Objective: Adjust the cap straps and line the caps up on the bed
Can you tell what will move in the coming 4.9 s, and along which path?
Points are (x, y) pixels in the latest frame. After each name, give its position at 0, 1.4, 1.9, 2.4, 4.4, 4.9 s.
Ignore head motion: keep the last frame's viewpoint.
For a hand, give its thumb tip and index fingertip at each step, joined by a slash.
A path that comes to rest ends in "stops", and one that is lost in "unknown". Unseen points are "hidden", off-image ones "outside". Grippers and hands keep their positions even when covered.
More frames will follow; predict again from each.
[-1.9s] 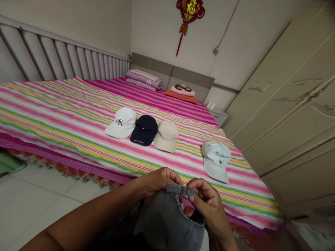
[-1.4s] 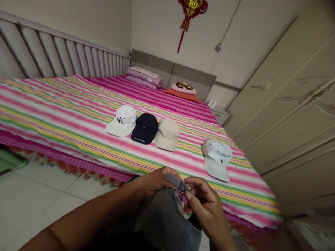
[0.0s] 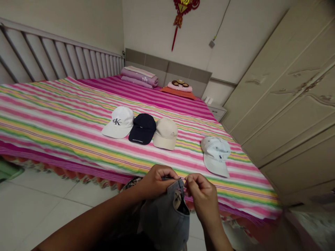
gray cap with script lettering: (165, 218) (162, 218) (162, 219) (166, 212) (158, 181) (207, 132)
left hand: (178, 180)/(179, 183) (176, 180)/(173, 181) (175, 182)/(174, 184) (168, 170)/(167, 172) unknown
right hand: (189, 177)/(187, 184) (182, 186)/(175, 183) (190, 175)/(186, 180) (192, 178)/(193, 186) (182, 204)/(177, 194) (224, 137)/(227, 136)

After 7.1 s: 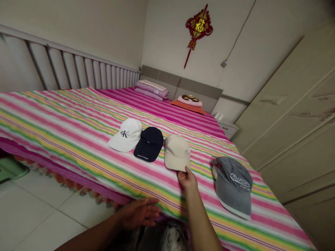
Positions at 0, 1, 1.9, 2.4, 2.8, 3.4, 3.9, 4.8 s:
beige cap: (177, 153) outside outside outside outside outside outside (164, 230)
left hand: (149, 199)/(158, 200) (159, 206)/(166, 197) (175, 238)/(180, 231) (181, 235)/(185, 234) (179, 237)/(183, 234) (179, 240)/(180, 230) (173, 215)/(173, 214) (162, 170)/(166, 177)

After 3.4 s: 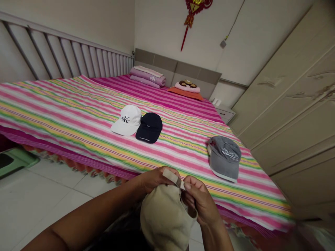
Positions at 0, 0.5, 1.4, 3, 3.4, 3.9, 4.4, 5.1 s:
beige cap: (165, 215) (167, 211) (165, 185) (186, 173) (238, 121) (230, 151) (226, 156) (226, 156)
left hand: (177, 186)/(178, 183) (173, 172)/(173, 174) (162, 146)/(166, 150) (168, 164)/(172, 164) (155, 172)/(159, 174) (154, 173)/(159, 173) (154, 173)/(159, 173) (142, 137)/(141, 136)
right hand: (185, 183)/(187, 191) (197, 176)/(198, 184) (192, 196)/(183, 192) (214, 184)/(211, 179) (249, 139)/(252, 134) (241, 162)/(241, 164) (233, 170)/(239, 168) (162, 207)/(161, 205)

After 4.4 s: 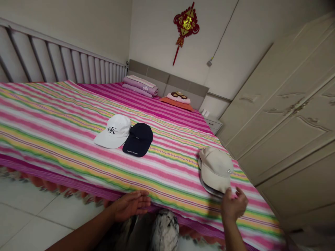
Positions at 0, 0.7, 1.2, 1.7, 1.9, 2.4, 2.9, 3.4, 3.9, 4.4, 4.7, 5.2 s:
navy cap: (138, 139) (138, 140) (155, 177) (163, 222) (164, 233) outside outside outside (143, 236) (140, 216) (159, 213) (228, 138)
left hand: (141, 194)/(147, 194) (129, 150)/(129, 150) (137, 203)/(137, 197) (128, 236)/(140, 229) (135, 209)/(146, 212) (135, 225)/(147, 216) (146, 232)/(154, 220) (149, 216)/(147, 215) (138, 178)/(138, 181) unknown
right hand: (224, 186)/(230, 184) (149, 235)/(148, 233) (180, 197)/(163, 196) (188, 225)/(187, 210) (193, 229)/(188, 220) (193, 249)/(176, 239) (169, 228)/(171, 234) (171, 221)/(175, 232) (180, 220)/(167, 219) (159, 244)/(154, 223) (190, 224)/(184, 214) (237, 156)/(238, 153)

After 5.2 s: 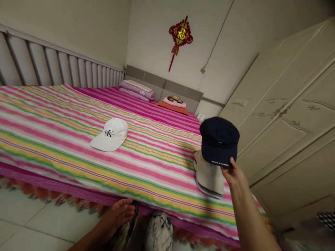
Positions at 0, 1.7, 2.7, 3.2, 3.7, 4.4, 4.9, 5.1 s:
navy cap: (219, 140) (209, 175) stops
white CK cap: (111, 135) (109, 135) (151, 208) (158, 239) outside outside outside outside
left hand: (131, 204)/(130, 202) (95, 152)/(97, 151) unknown

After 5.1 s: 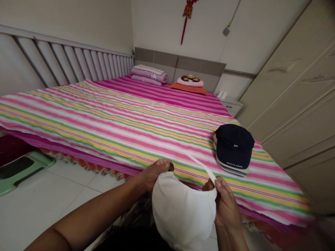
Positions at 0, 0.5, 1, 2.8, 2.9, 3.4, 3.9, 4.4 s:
navy cap: (234, 146) (234, 146) (234, 146) (234, 146) (234, 146) (239, 150) (215, 157) (136, 136)
white CK cap: (183, 211) (172, 184) (187, 175) (235, 146) (235, 146) (233, 146) (210, 149) (146, 108)
pale blue-white cap: hidden hidden hidden (233, 171) (233, 171) (231, 172) (202, 177) (145, 141)
left hand: (170, 165)/(169, 171) (165, 142)/(170, 152) (158, 147)/(161, 143) (175, 173)/(175, 172) (196, 160)/(196, 158) (226, 148)/(223, 149) (196, 151)/(201, 152) (128, 118)/(136, 119)
right hand: (215, 181)/(217, 187) (204, 195)/(192, 192) (219, 190)/(208, 183) (255, 160)/(254, 163) (250, 155)/(247, 158) (248, 155)/(238, 155) unknown

